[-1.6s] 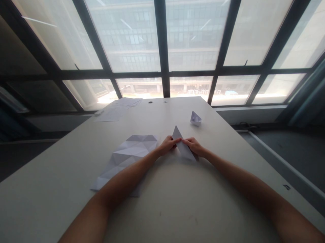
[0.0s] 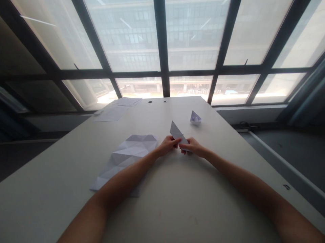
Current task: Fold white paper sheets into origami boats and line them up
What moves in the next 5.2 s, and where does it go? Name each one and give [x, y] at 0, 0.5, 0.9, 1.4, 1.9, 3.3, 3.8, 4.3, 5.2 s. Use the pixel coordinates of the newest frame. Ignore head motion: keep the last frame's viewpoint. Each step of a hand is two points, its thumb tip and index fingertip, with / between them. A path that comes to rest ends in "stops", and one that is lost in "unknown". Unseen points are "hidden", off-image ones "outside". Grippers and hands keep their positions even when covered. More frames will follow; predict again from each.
white origami paper boat: [179, 136] [175, 133] [182, 138] [183, 138] [182, 142] [184, 141] [183, 139] [182, 139] [179, 120]
left hand: [181, 138]/[177, 145] [175, 131]/[173, 138] [182, 136]/[180, 142] [181, 138]/[182, 143] [182, 142]/[182, 142] [181, 144]/[183, 142] [181, 143]/[182, 143] [180, 141]/[180, 140] [168, 131]/[169, 130]
right hand: [179, 146]/[181, 150] [184, 136]/[182, 145] [183, 138]/[183, 144] [187, 138]/[187, 141] [184, 141]/[185, 141] [187, 142]/[184, 138] [186, 141]/[184, 137] [189, 133]/[189, 135] [182, 119]/[183, 118]

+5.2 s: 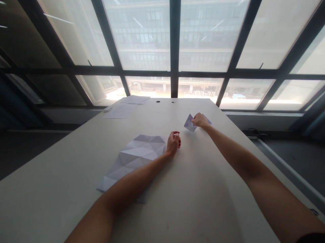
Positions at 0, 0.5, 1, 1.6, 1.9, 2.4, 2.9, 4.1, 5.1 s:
creased white paper sheet: [133, 162] [133, 162] [133, 162] [133, 162] [142, 165] [139, 166] [148, 153] [195, 168] [198, 167]
left hand: [179, 134]/[179, 133] [179, 135]/[179, 133] [180, 136]/[181, 141] [168, 122]/[166, 131] [151, 126]/[151, 135] [142, 127]/[143, 135] [152, 124]/[153, 131] [193, 161]/[194, 146] unknown

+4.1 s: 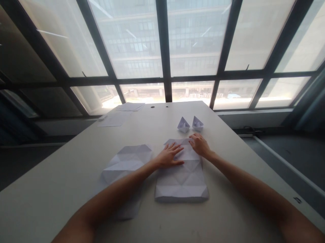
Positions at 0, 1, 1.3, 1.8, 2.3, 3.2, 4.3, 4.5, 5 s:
creased white paper sheet: [182, 167] [186, 167] [185, 167] [182, 156] [180, 157] [183, 161] stops
right hand: [190, 141]/[189, 137] [189, 153]/[189, 144] [189, 164]/[185, 148] [192, 151]/[190, 151] [197, 140]/[198, 143] [195, 145]/[198, 133] [191, 150]/[192, 142] stops

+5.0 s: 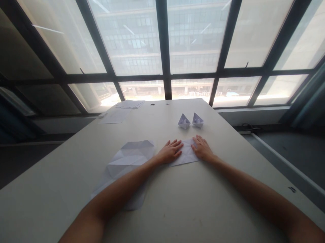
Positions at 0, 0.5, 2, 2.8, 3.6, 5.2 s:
right hand: [193, 145]/[194, 138] [193, 145]/[194, 138] [193, 145]/[194, 138] [193, 144]/[193, 136] [181, 139]/[181, 139] [185, 142]/[184, 142]

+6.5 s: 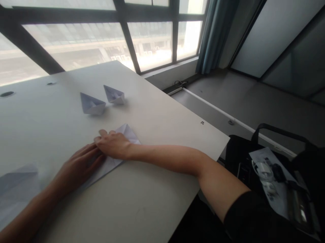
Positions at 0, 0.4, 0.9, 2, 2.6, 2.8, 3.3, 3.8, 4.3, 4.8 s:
creased white paper sheet: [109, 155] [112, 154] [111, 149] [107, 156] [108, 158] [106, 157] [96, 164] [113, 156] [112, 154] [107, 159]
left hand: [100, 159]/[106, 147] [108, 160]/[106, 142] [112, 158]/[101, 140] [119, 166]/[111, 143] [96, 152]/[89, 141] [82, 149]/[86, 145] [45, 152]/[87, 147] [105, 158]/[111, 144] [104, 155]/[103, 140] [102, 153]/[101, 140]
right hand: [97, 143]/[97, 144] [112, 133]/[112, 132] [104, 120]/[107, 127] [110, 145]/[103, 138] [109, 158]/[102, 141] [111, 153]/[104, 137] [103, 149]/[105, 151] [117, 137]/[121, 137] [120, 137]/[118, 136] [108, 167]/[100, 148]

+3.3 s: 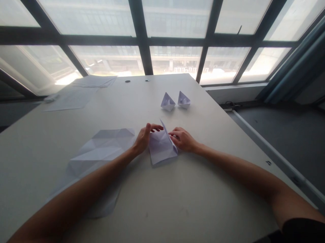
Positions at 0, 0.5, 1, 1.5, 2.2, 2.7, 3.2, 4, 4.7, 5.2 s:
creased white paper sheet: [162, 145] [172, 145] [170, 144] [166, 145] [167, 141] [171, 139] [165, 142] [166, 136] [166, 138] [166, 139]
left hand: [149, 123]/[162, 130] [167, 144]/[173, 135] [166, 141]/[168, 129] [165, 139]/[166, 129] [164, 135]/[168, 124] [169, 145]/[173, 134] [167, 142]/[167, 130] [165, 140]/[161, 126] [163, 139]/[160, 125] [161, 137]/[163, 130]
right hand: [169, 137]/[168, 138] [181, 133]/[182, 134] [180, 133]/[178, 132] [168, 152]/[165, 135] [170, 143]/[169, 131] [176, 136]/[169, 133] [171, 145]/[168, 148] [169, 145]/[172, 144] [169, 135]/[164, 126] [171, 131]/[170, 132]

